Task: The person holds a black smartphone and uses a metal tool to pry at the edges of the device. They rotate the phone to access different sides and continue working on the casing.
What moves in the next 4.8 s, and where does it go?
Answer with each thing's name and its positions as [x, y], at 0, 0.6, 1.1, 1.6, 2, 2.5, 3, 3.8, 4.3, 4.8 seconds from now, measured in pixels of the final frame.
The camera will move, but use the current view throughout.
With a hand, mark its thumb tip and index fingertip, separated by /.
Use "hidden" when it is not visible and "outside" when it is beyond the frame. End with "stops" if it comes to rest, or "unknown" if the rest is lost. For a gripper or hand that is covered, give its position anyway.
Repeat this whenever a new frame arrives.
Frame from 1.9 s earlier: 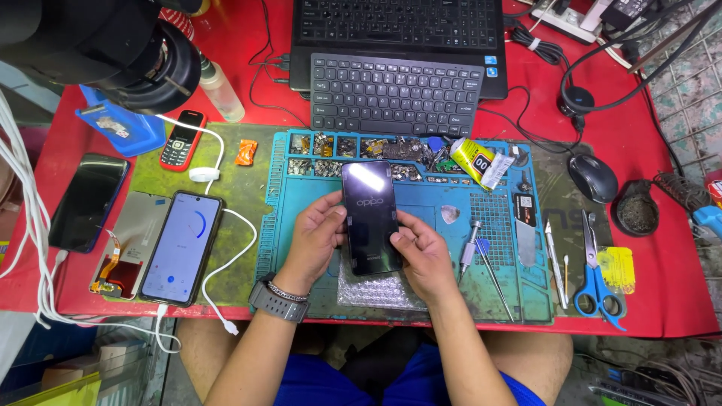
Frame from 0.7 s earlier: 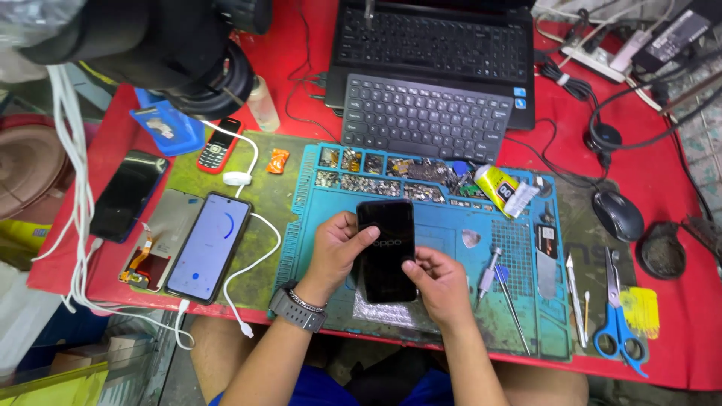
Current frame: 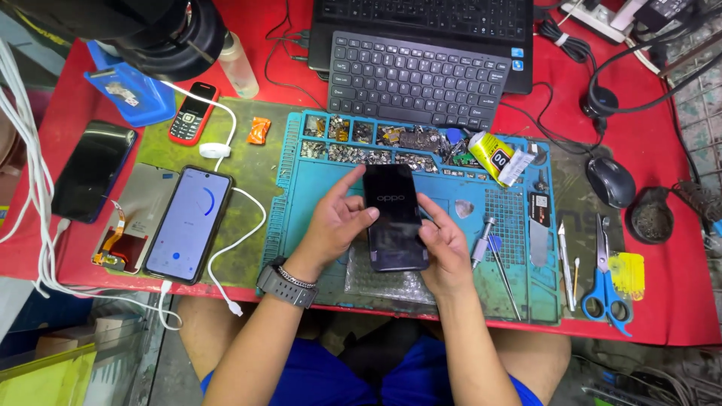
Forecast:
black Oppo smartphone: [394, 218] [395, 214] [396, 213] [385, 195] [418, 221] [419, 258] [414, 270] [417, 258] [417, 267] [419, 268]
left hand: [379, 213]/[364, 165] [371, 207]/[360, 172] [367, 204]/[358, 177] [364, 194]/[347, 171] [390, 231]/[378, 207] [408, 265]/[407, 228] [406, 274]/[410, 255] [415, 260]/[416, 244] [412, 270]/[415, 255] [414, 272]/[415, 255]
right hand: [423, 228]/[422, 199] [434, 238]/[420, 199] [436, 234]/[419, 198] [418, 235]/[440, 194] [457, 238]/[475, 224] [427, 273]/[438, 254] [413, 280]/[423, 261] [412, 264]/[422, 250] [417, 275]/[422, 259] [421, 277]/[426, 259]

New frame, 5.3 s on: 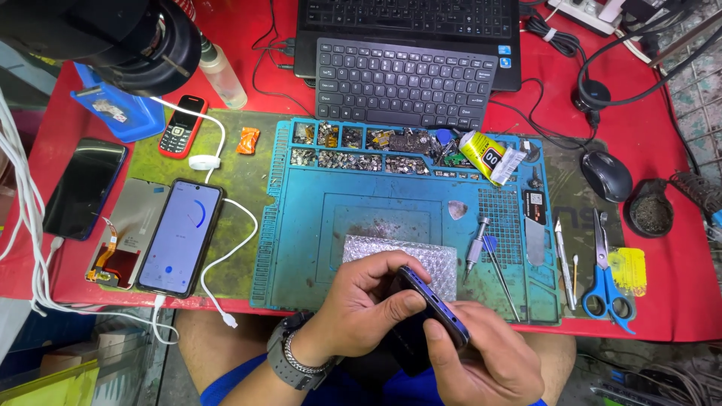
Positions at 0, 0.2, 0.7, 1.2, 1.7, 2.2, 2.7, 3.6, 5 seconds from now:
black Oppo smartphone: [420, 321] [421, 324] [414, 322] [385, 275] [382, 296] [396, 302] [402, 302] [337, 253] [349, 251]
left hand: [419, 299]/[426, 280] [420, 302]/[429, 284] [421, 303]/[436, 276] [411, 321]/[414, 231] [404, 343]/[432, 253] [453, 344]/[440, 286] [457, 346]/[439, 276] [363, 292]/[377, 233] [380, 280]/[389, 246]
right hand: [428, 321]/[446, 302] [427, 326]/[441, 312] [428, 323]/[442, 320] [416, 289]/[424, 271] [426, 342]/[436, 295] [451, 325]/[456, 285] [458, 326]/[463, 285] [414, 268]/[415, 247] [417, 270]/[419, 251]

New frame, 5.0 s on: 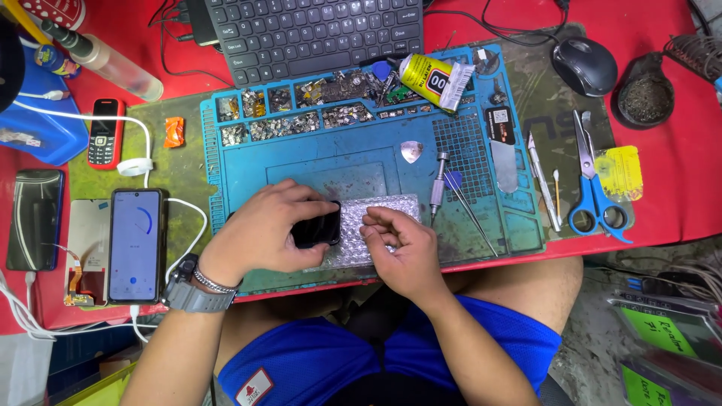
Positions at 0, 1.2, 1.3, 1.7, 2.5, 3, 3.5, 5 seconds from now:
black Oppo smartphone: [287, 229] [291, 234] [292, 234] [291, 232] [291, 232] [338, 246] [330, 260] [334, 262]
left hand: [326, 253]/[333, 213] [331, 261]/[338, 223] [331, 261]/[337, 227] [334, 258]/[341, 228] [332, 257]/[340, 227] [349, 276]/[314, 226] [326, 259]/[331, 230] [325, 258]/[333, 243]
right hand: [370, 231]/[368, 211] [370, 231]/[368, 212] [371, 231]/[369, 212] [372, 231]/[369, 213] [370, 232]/[367, 215] [342, 252]/[341, 238] [343, 261]/[340, 240] [341, 258]/[339, 245]

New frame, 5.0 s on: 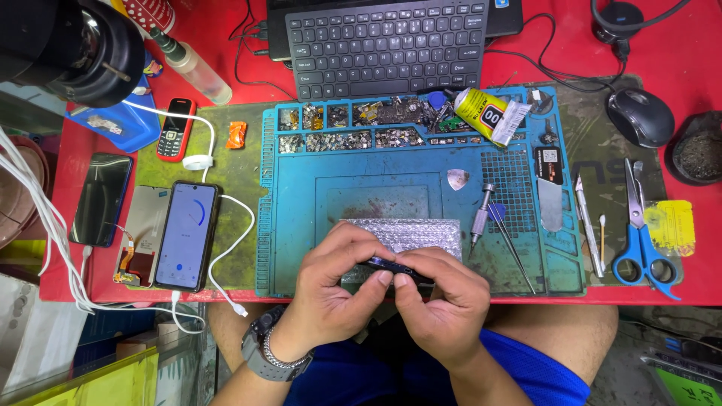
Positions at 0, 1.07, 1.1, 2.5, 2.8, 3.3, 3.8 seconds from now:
black Oppo smartphone: [393, 274] [385, 228] [386, 227] [362, 256] [364, 253] [372, 244] [370, 243]
left hand: [387, 269]/[394, 257] [394, 265]/[367, 196] [393, 263]/[367, 195] [327, 288]/[323, 234] [326, 286]/[323, 229] [335, 277]/[323, 215] [334, 277]/[316, 212]
right hand: [398, 272]/[396, 259] [438, 245]/[428, 213] [439, 246]/[429, 214] [441, 236]/[431, 219] [441, 233]/[429, 218] [443, 233]/[439, 211] [430, 235]/[436, 209]

